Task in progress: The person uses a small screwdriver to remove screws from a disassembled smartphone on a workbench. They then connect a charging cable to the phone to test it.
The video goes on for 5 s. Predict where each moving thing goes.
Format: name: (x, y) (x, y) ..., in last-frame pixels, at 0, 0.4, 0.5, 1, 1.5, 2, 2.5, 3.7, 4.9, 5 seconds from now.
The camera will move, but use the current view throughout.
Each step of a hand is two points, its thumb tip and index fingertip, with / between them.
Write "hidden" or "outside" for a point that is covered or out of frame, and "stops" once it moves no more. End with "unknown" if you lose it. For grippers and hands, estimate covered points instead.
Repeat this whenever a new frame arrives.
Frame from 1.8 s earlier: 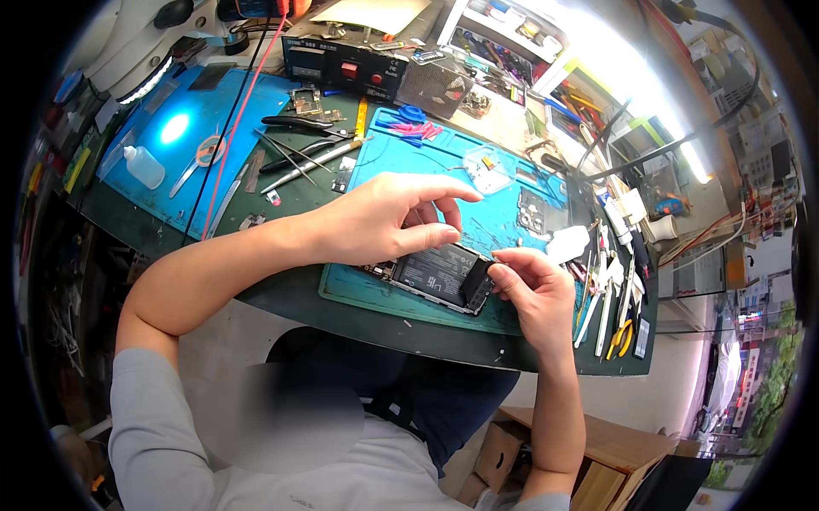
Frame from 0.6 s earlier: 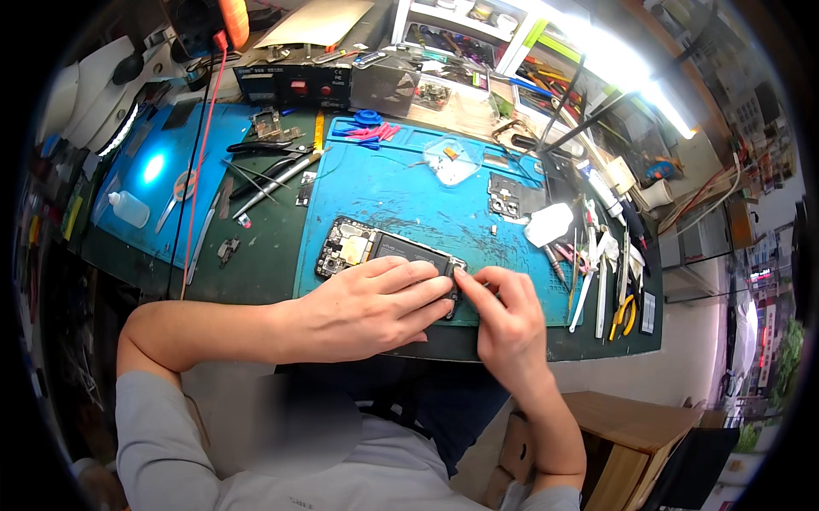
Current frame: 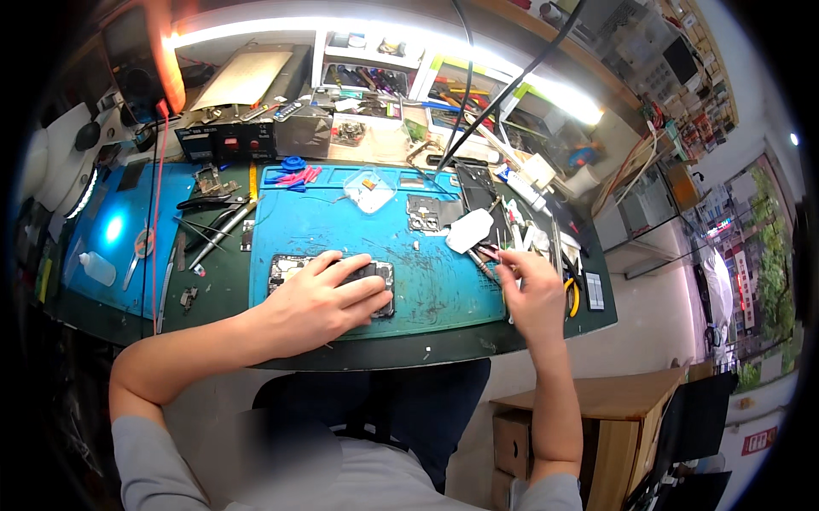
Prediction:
small copper and silver screwdriver: (482, 266) (492, 275) (504, 273) (425, 185) (429, 197) (405, 226) (425, 257) (405, 265) (404, 258) (396, 263)
left hand: (356, 323)/(383, 299) (376, 330)/(403, 293) (378, 332)/(404, 290) (377, 324)/(400, 285) (345, 248)/(353, 221) (353, 255)/(350, 247) (372, 290)/(379, 277) (363, 339)/(388, 309) stops
right hand: (498, 271)/(500, 253) (511, 294)/(505, 258) (516, 296)/(508, 250) (429, 187)/(446, 164) (436, 201)/(463, 162) (410, 235)/(442, 181) (429, 266)/(459, 213) (403, 281)/(402, 226) (399, 274)/(398, 214) (398, 276)/(397, 213)

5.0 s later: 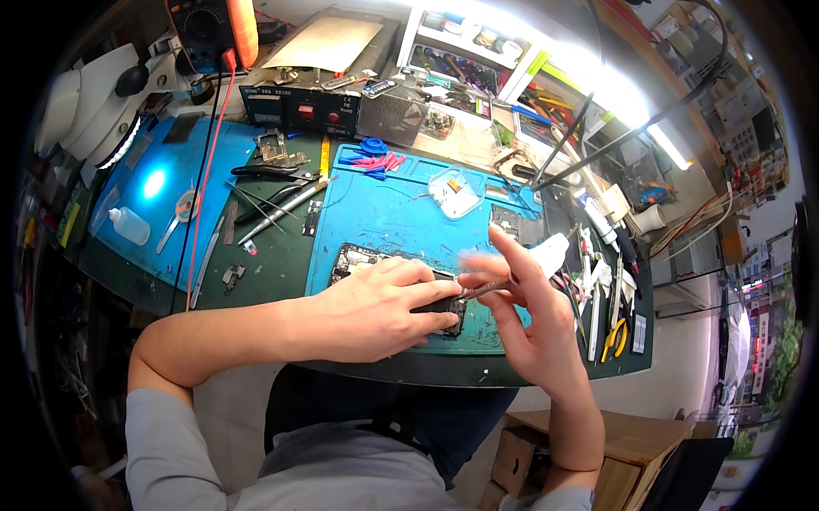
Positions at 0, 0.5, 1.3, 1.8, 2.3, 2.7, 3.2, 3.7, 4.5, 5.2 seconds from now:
small copper and silver screwdriver: (488, 287) (488, 284) (495, 279) (493, 280) (494, 280) (495, 283) (495, 280) (509, 304) (428, 325) (459, 311)
left hand: (417, 342)/(455, 320) (416, 342)/(451, 320) (417, 343)/(448, 321) (417, 343)/(448, 320) (418, 340)/(447, 319) (420, 337)/(449, 318) (418, 339)/(456, 316) (334, 274)/(355, 251) (355, 325)/(392, 258) (354, 316)/(388, 255)
right hand: (475, 293)/(491, 229) (485, 285)/(491, 226) (487, 280)/(487, 232) (478, 285)/(488, 230) (474, 287)/(487, 231) (477, 283)/(489, 230) (485, 282)/(496, 226) (497, 297)/(489, 268) (420, 308)/(406, 274) (452, 292)/(443, 258)

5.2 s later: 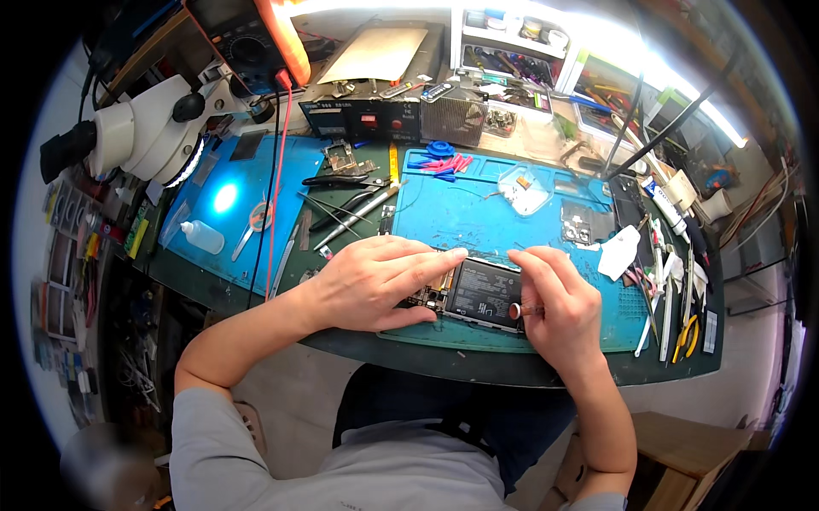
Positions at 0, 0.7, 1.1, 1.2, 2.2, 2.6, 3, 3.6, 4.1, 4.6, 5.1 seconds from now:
small copper and silver screwdriver: (532, 309) (537, 305) (535, 306) (534, 306) (485, 340) (484, 336) (484, 337) (479, 341) (556, 319) (605, 314) (605, 314)
left hand: (430, 316)/(462, 255) (425, 314)/(456, 262) (422, 313)/(458, 248) (424, 314)/(460, 245) (432, 290)/(440, 275) (440, 288)/(440, 277) (442, 286)/(442, 275) (438, 292)/(438, 277) (442, 269)/(444, 246) (419, 310)/(449, 242) (434, 310)/(466, 241)
right hand: (526, 291)/(515, 256) (532, 286)/(520, 256) (529, 287)/(516, 257) (529, 288)/(517, 257) (478, 325)/(455, 297) (475, 327)/(455, 297) (475, 325)/(456, 297) (471, 331)/(458, 299) (542, 309)/(545, 282) (623, 309)/(631, 293) (648, 304)/(655, 296)

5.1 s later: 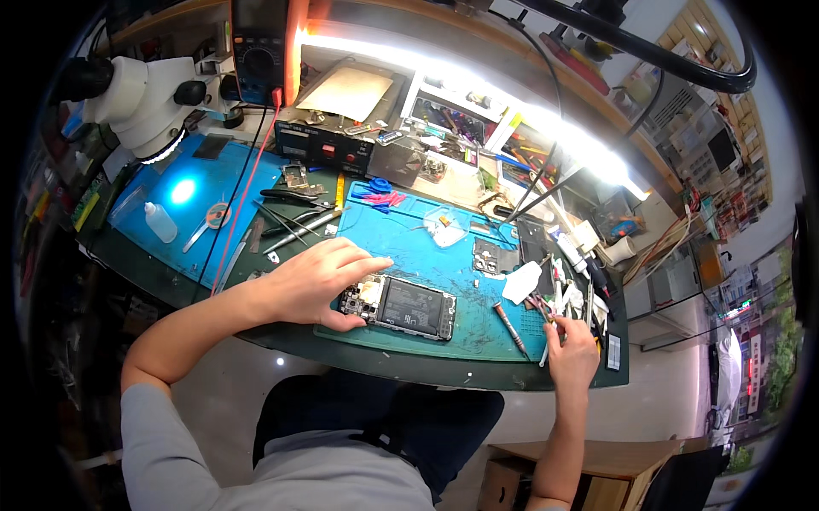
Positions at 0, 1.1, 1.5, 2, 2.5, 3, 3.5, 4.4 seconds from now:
disassembled smartphone: (398, 305) (411, 309) (411, 309) (411, 309) (409, 309) (408, 307) (414, 305) (418, 295)
black phone inner cover plate: (495, 259) (528, 239) (406, 295) (391, 299) (390, 300) (389, 303) (395, 300) (400, 289)
left hand: (360, 320)/(394, 263) (367, 269)/(382, 241) (357, 256)/(377, 236) (372, 299)/(383, 270) (373, 302)/(379, 277) (371, 304)/(381, 283) (369, 327)/(385, 286) (372, 305)/(380, 290)
right hand: (551, 328)/(556, 321) (542, 232)/(546, 220) (408, 286)/(406, 273) (393, 291)/(397, 275) (393, 295)/(399, 280) (404, 308)/(403, 288) (426, 329)/(423, 296) (442, 305)/(441, 302)

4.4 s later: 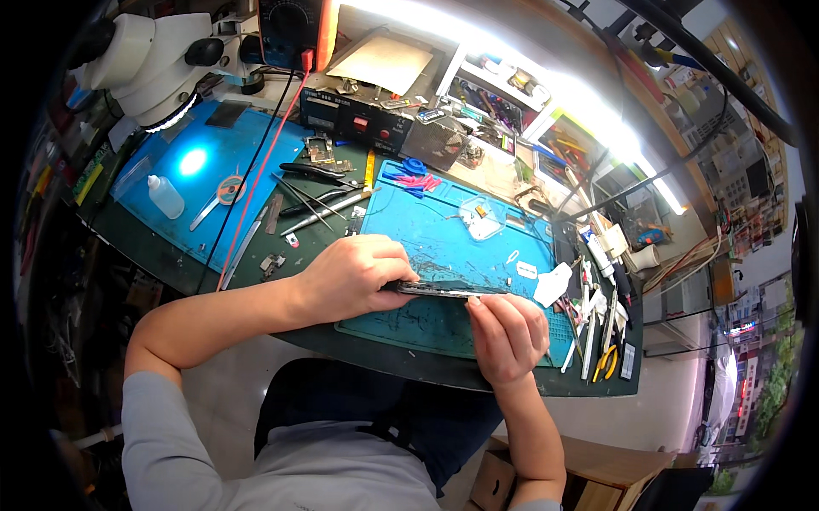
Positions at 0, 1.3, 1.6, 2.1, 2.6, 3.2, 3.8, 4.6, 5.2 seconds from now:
left hand: (397, 296)/(407, 282) (398, 301)/(408, 285) (398, 300)/(409, 284) (396, 298)/(406, 284) (398, 298)/(404, 282) (393, 296)/(399, 280) (386, 296)/(397, 279) (381, 287)/(399, 276) (344, 273)/(388, 269)
right hand: (473, 304)/(474, 302) (470, 306)/(474, 307) (471, 306)/(472, 305) (469, 306)/(471, 305) (466, 310)/(468, 304) (460, 309)/(462, 305) (460, 315)/(463, 302) (534, 334)/(535, 310) (684, 267)/(683, 257)

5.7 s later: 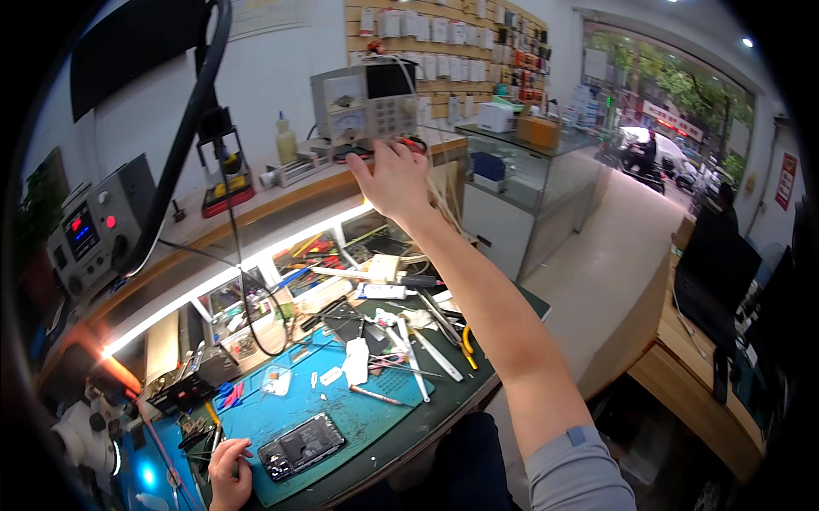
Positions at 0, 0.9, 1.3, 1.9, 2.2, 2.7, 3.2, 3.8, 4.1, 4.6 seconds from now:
white multi-head charging cable: (447, 208) (457, 220) (542, 281) (454, 359) (476, 368) (435, 407) (462, 322) (468, 326) (468, 334) (468, 335)
left hand: (237, 459)/(244, 443) (216, 447)/(217, 428) (229, 477)/(230, 460) (472, 448)/(484, 458) (477, 491)/(491, 501) (427, 501)/(421, 481) (421, 454)/(408, 426) (329, 460)/(312, 421) (324, 471)/(331, 438) (326, 469)/(332, 439)
right hand: (349, 161)/(376, 147) (469, 239)/(471, 234) (564, 315)/(575, 329) (509, 467)/(493, 485) (544, 445)/(540, 444) (567, 365)/(550, 359) (442, 443)/(438, 437) (369, 416)/(369, 410) (370, 429)/(368, 425) (366, 431)/(366, 429)

